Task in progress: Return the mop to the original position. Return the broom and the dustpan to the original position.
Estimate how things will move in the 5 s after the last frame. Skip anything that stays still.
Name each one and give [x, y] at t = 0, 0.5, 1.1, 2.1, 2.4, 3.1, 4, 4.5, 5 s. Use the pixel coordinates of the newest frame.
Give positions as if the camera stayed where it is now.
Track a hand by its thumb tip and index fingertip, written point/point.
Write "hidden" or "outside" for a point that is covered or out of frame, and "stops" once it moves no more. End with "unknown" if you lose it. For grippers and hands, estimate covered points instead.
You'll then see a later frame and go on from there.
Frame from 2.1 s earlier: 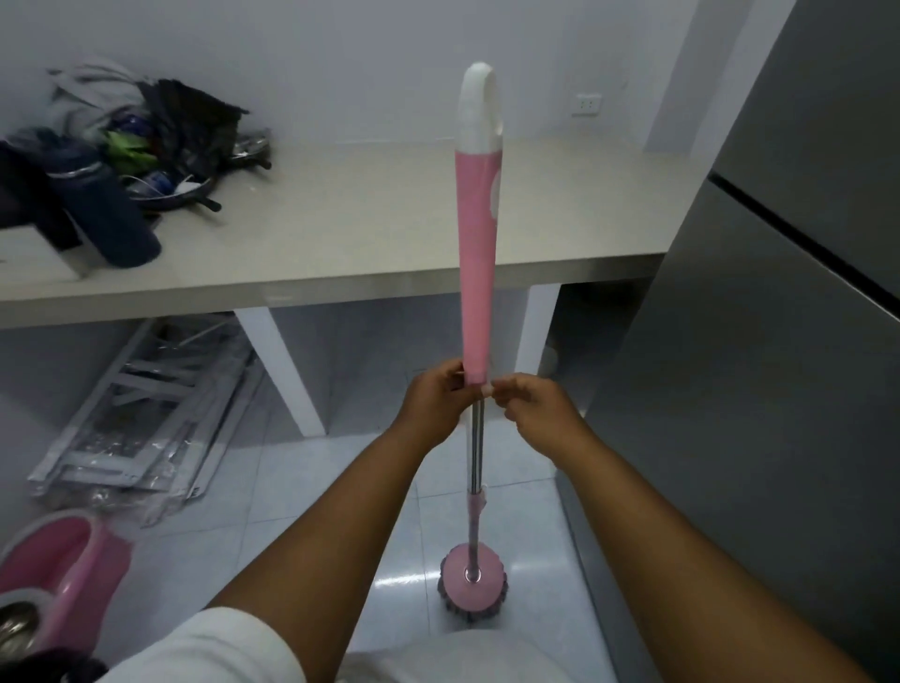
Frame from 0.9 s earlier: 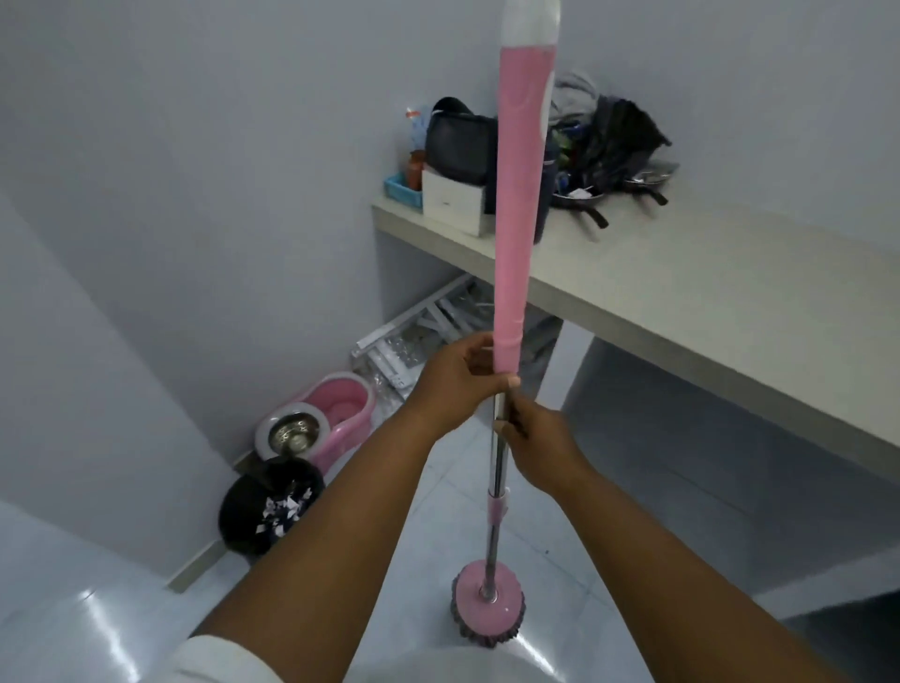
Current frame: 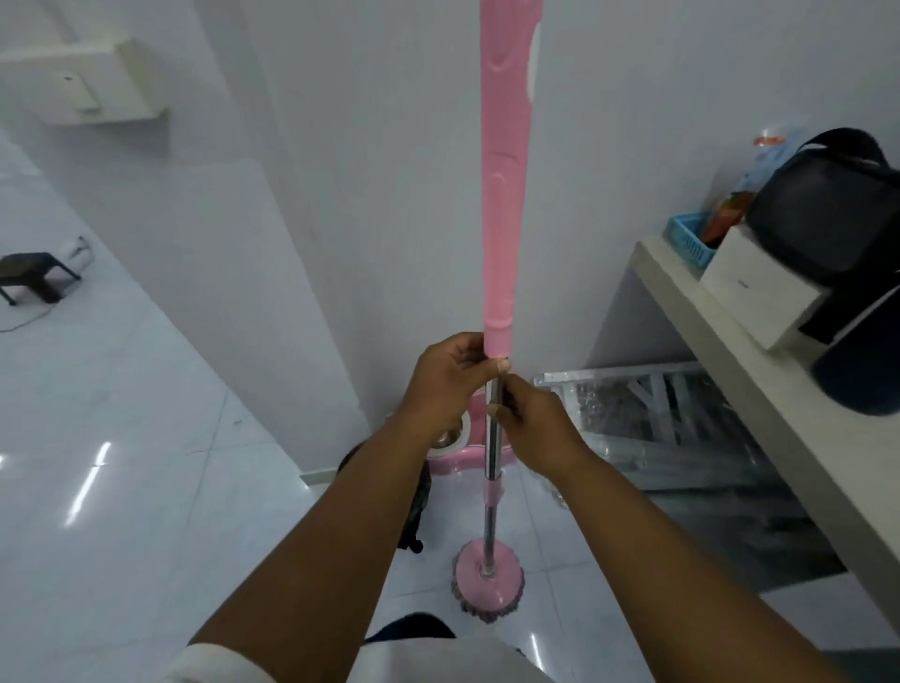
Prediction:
pink spin mop: [494, 444] [474, 331] [404, 243] [379, 262] [380, 259] [360, 233] hidden hidden hidden
left hand: [503, 366]/[498, 345] [466, 249]/[462, 239] [389, 176]/[385, 173] [353, 224]/[349, 225] [354, 222]/[351, 219] [347, 230]/[329, 234] outside outside unknown
right hand: [492, 403]/[487, 395] [466, 296]/[456, 277] [394, 221]/[388, 216] [360, 249]/[359, 254] [362, 250]/[360, 252] [361, 264]/[356, 262] [177, 606]/[108, 588] outside unknown

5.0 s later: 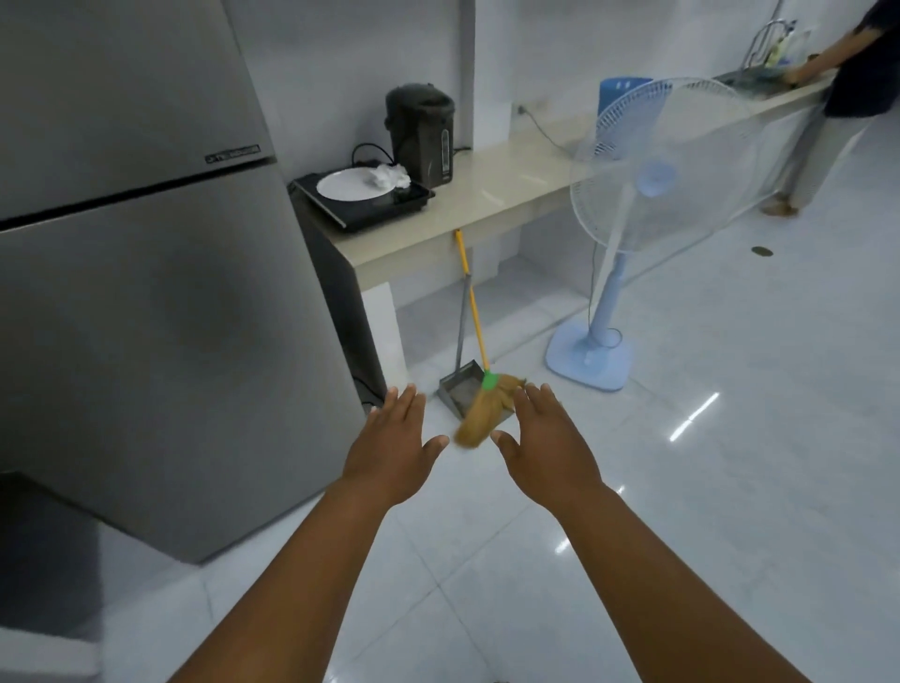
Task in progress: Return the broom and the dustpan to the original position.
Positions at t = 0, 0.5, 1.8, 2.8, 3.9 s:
straw broom with yellow handle: [481, 345] [481, 345] [481, 345] [489, 336] [536, 313]
grey long-handled dustpan: [461, 384] [461, 384] [461, 384] [456, 376] [501, 360]
left hand: [443, 430]/[417, 387] [451, 354]/[430, 326] [455, 243]/[441, 237] [479, 283]/[474, 281] [523, 233]/[517, 236]
right hand: [497, 428]/[517, 387] [496, 343]/[509, 315] [472, 227]/[479, 222] [468, 246]/[473, 251] [537, 200]/[542, 204]

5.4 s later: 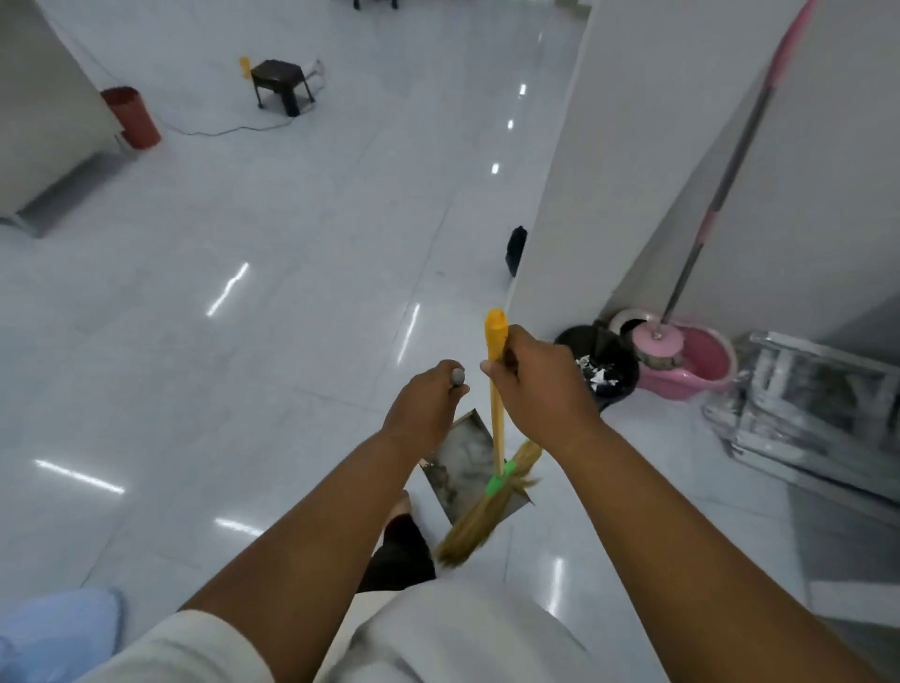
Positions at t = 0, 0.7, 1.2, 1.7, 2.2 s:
straw broom with yellow handle: [499, 437] [561, 300] [574, 272] [568, 272] [560, 268]
grey long-handled dustpan: [463, 462] [518, 329] [548, 296] [541, 296] [541, 293]
left hand: [458, 382]/[457, 383] [553, 266]/[556, 265] [561, 264]/[563, 263] [552, 261]/[557, 262] [554, 257]/[558, 259]
right hand: [483, 359]/[503, 365] [589, 240]/[596, 243] [590, 238]/[598, 241] [584, 240]/[589, 242] [573, 221]/[580, 225]

